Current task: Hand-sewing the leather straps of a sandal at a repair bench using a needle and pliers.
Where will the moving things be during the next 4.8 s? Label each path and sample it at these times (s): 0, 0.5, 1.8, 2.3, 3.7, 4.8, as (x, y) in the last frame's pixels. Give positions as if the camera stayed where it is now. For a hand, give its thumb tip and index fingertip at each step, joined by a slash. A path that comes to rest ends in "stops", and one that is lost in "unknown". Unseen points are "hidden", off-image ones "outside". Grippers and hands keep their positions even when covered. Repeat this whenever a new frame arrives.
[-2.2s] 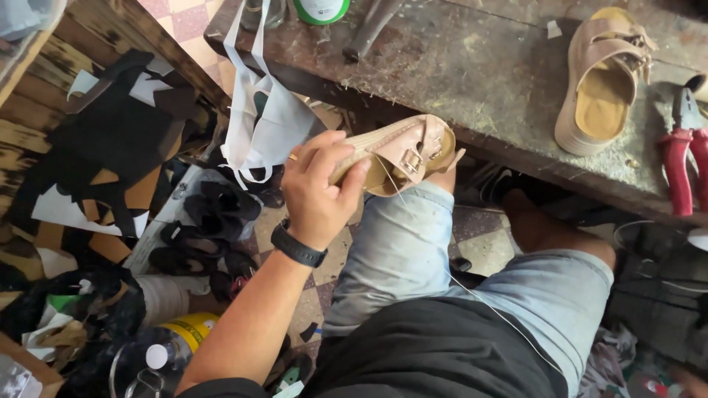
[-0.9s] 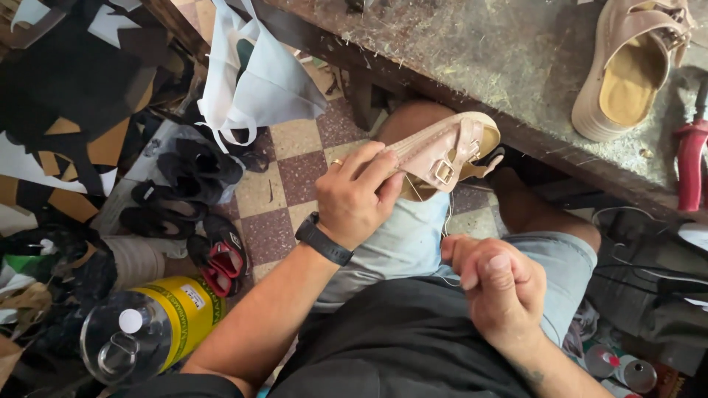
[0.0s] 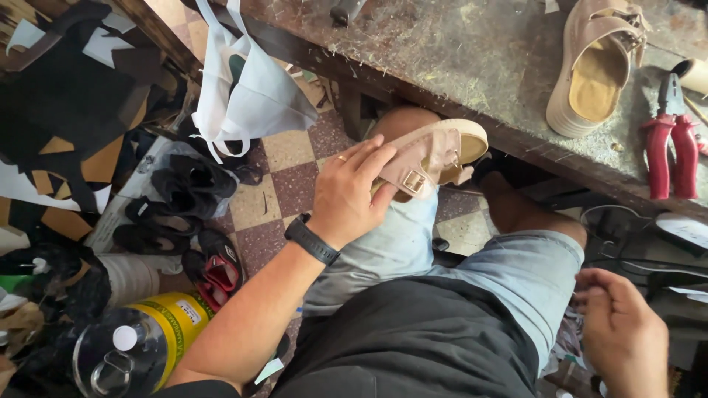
sewing needle with thread: (437, 207) (440, 203) (401, 179) (412, 189) (408, 177) (415, 195)
left hand: (388, 184)/(392, 150) (382, 146)/(382, 146) (384, 194)/(377, 163) (394, 191)/(389, 182) (388, 177)/(386, 163) (399, 189)/(402, 183)
right hand: (598, 292)/(582, 278) (453, 220)/(444, 205) (414, 187)/(408, 183) (425, 194)/(419, 194) (423, 186)/(419, 189) (430, 196)/(418, 199)

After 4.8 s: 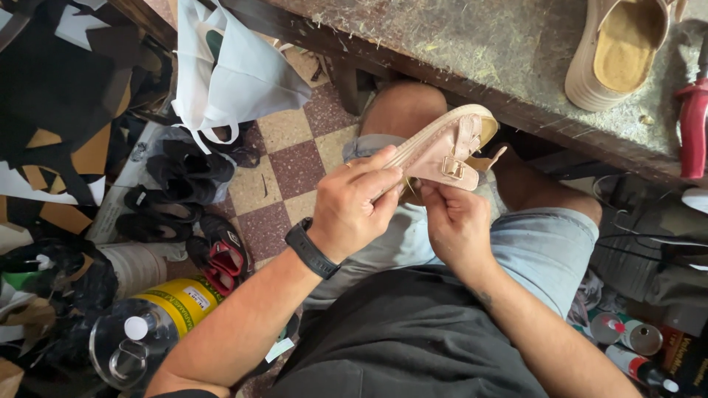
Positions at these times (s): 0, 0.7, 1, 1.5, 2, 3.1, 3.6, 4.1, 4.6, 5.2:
pink buckled sandal: (438, 153) (438, 152) (439, 151) (429, 146) (425, 141) (426, 141) (442, 146) stops
sewing needle with thread: (416, 185) (417, 183) (421, 183) (417, 166) (413, 159) (416, 157) (425, 178) (422, 178) (423, 179) (417, 179)
left hand: (396, 181)/(400, 175) (397, 179)/(400, 173) (398, 180)/(399, 172) (390, 156)/(388, 147) (382, 147)/(383, 139) (389, 155)/(388, 144) (404, 171)/(401, 164) (401, 170)/(397, 164) (402, 169)/(399, 163) (406, 171)/(404, 165)
right hand: (432, 185)/(419, 189) (425, 190)/(415, 209) (431, 194)/(422, 200) (433, 187)/(433, 179) (426, 165)/(421, 161) (427, 168)/(424, 165) (440, 192)/(425, 183) (440, 193)/(428, 180) (437, 187)/(426, 176) (430, 177)/(415, 176)

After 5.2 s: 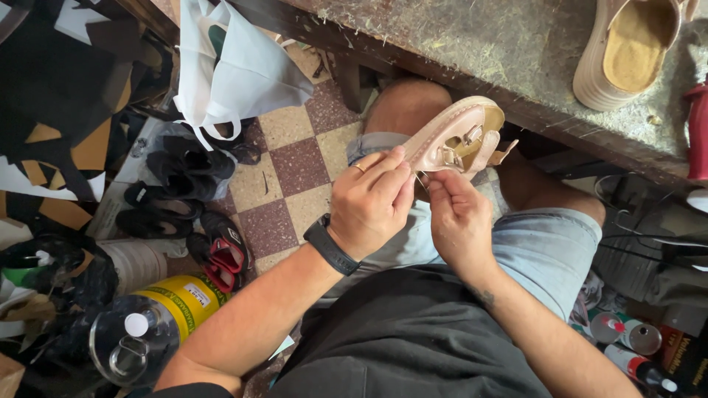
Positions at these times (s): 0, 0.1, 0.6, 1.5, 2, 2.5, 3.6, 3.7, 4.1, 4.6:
pink buckled sandal: (447, 144) (447, 144) (445, 143) (454, 171) (422, 182) stops
sewing needle with thread: (424, 178) (423, 177) (424, 173) (421, 154) (415, 181) (394, 178) stops
left hand: (414, 169)/(412, 164) (415, 170)/(413, 163) (404, 165)/(401, 158) (419, 177)/(414, 168) (376, 187)/(377, 172) (391, 152)/(396, 151) (382, 151)/(393, 156) (382, 150)/(393, 156) (386, 152)/(394, 158) (388, 152)/(395, 161)
right hand: (437, 176)/(422, 174) (434, 175)/(420, 175) (435, 191)/(424, 202) (424, 176)/(408, 180) (421, 198)/(405, 189) (396, 190)/(383, 187) (392, 186)/(380, 200) (391, 187)/(380, 202) stops

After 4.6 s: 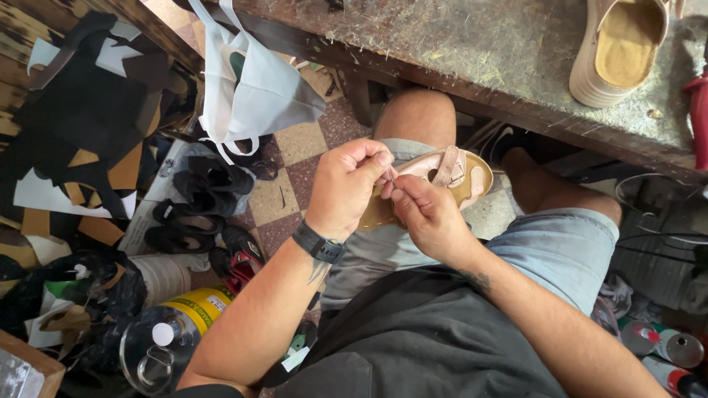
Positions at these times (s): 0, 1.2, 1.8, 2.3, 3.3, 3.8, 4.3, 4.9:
pink buckled sandal: (426, 181) (411, 166) (409, 166) (413, 163) (417, 163) (419, 171) (421, 164) (415, 157)
sewing needle with thread: (392, 177) (437, 211) (406, 172) (397, 177) (400, 179) (410, 193) (409, 193) (400, 179)
left hand: (389, 154)/(396, 161) (373, 178)/(372, 155) (376, 175)/(377, 157) (377, 181)/(392, 141) (378, 182)/(398, 148) (385, 195)/(379, 168) (385, 191)/(383, 175) (377, 179)/(373, 165)
right hand: (395, 189)/(388, 205) (446, 209)/(439, 200) (421, 186)/(415, 180) (418, 188)/(416, 188) (417, 190)/(412, 189) (423, 205)/(418, 202) (423, 203)/(418, 201) (417, 188)/(409, 189)

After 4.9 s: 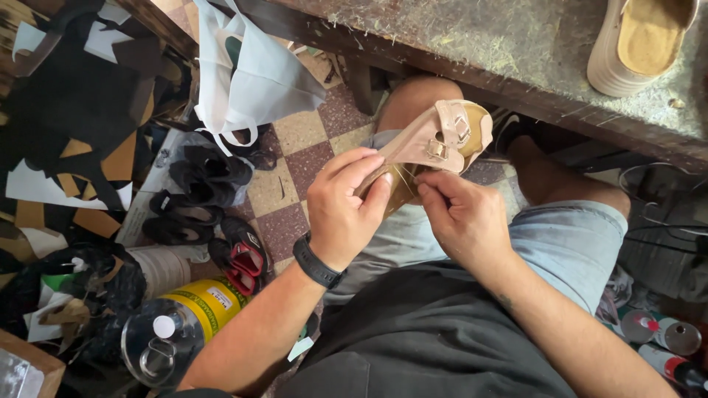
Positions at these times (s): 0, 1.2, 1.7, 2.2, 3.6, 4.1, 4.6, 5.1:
pink buckled sandal: (426, 150) (437, 153) (436, 152) (439, 151) (436, 151) (440, 150) (440, 147) (447, 144)
sewing needle with thread: (409, 174) (420, 183) (411, 184) (419, 185) (419, 178) (419, 178) (419, 182) hidden
left hand: (386, 173)/(381, 158) (397, 181)/(401, 169) (399, 182)/(401, 170) (399, 181)/(400, 169) (393, 171)/(396, 157) (408, 169)/(415, 169) (411, 168)/(415, 167) (416, 173)/(417, 171)
right hand: (427, 183)/(419, 183) (434, 185)/(423, 184) (428, 182)/(423, 192) (432, 194)/(423, 200) (436, 198)/(419, 194) (428, 189)/(416, 191) (433, 188)/(420, 192) (433, 182)/(435, 186)

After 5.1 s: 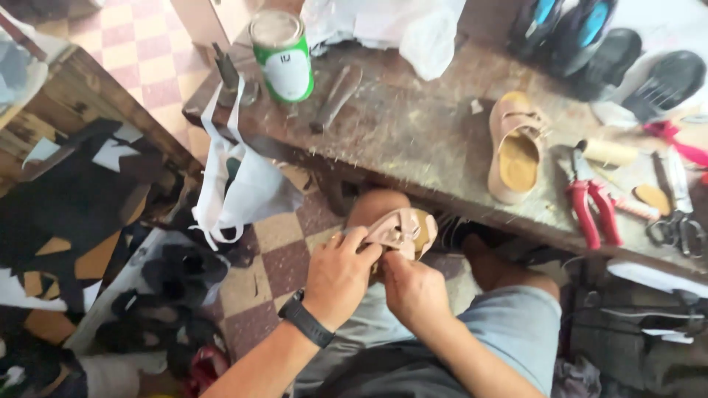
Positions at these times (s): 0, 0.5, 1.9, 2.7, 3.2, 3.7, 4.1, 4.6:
red-handled pliers: (589, 195) (589, 195) (589, 195) (589, 195) (589, 195) (589, 195) (580, 193) (616, 235)
left hand: (372, 257)/(373, 256) (372, 252)/(372, 253) (367, 263)/(365, 249) (367, 264)/(369, 257) (372, 265)/(374, 259) (359, 253)/(361, 245) (353, 248)/(354, 238) (357, 245)/(355, 232)
right hand: (387, 266)/(389, 270) (392, 263)/(392, 265) (389, 274)/(390, 275) (392, 264)/(387, 274) (391, 263)/(385, 278) (398, 279)/(395, 270) (573, 219)/(590, 205) (583, 235)/(587, 212)

